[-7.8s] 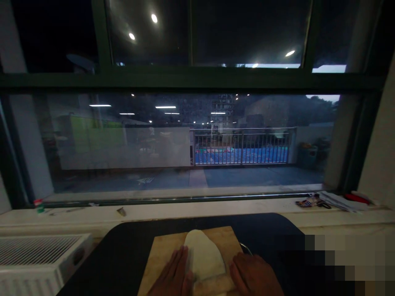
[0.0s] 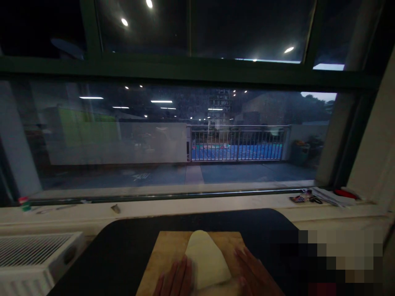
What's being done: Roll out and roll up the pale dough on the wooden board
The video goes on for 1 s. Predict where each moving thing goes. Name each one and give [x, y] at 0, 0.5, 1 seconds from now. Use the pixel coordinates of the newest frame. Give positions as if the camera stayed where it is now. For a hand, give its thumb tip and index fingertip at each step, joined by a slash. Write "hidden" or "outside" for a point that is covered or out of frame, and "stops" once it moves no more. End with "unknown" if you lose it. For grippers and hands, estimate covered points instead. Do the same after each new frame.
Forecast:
wooden rolling pin: [215, 290] [202, 244] [201, 242]
pale dough: [207, 263] [208, 259] [204, 256]
right hand: [240, 282]/[231, 261] [220, 222]/[213, 221] [217, 223]/[212, 226]

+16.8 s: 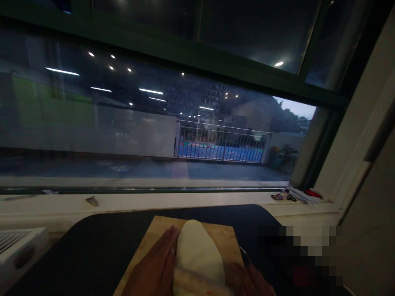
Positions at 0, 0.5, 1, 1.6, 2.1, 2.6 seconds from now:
wooden rolling pin: [199, 284] [199, 281] [199, 273] [199, 283] [196, 287] [198, 272]
left hand: [172, 251]/[177, 232] [170, 259]/[181, 241] [169, 258]/[179, 240] [164, 263]/[177, 241] [162, 258]/[176, 238] [161, 258]/[175, 237]

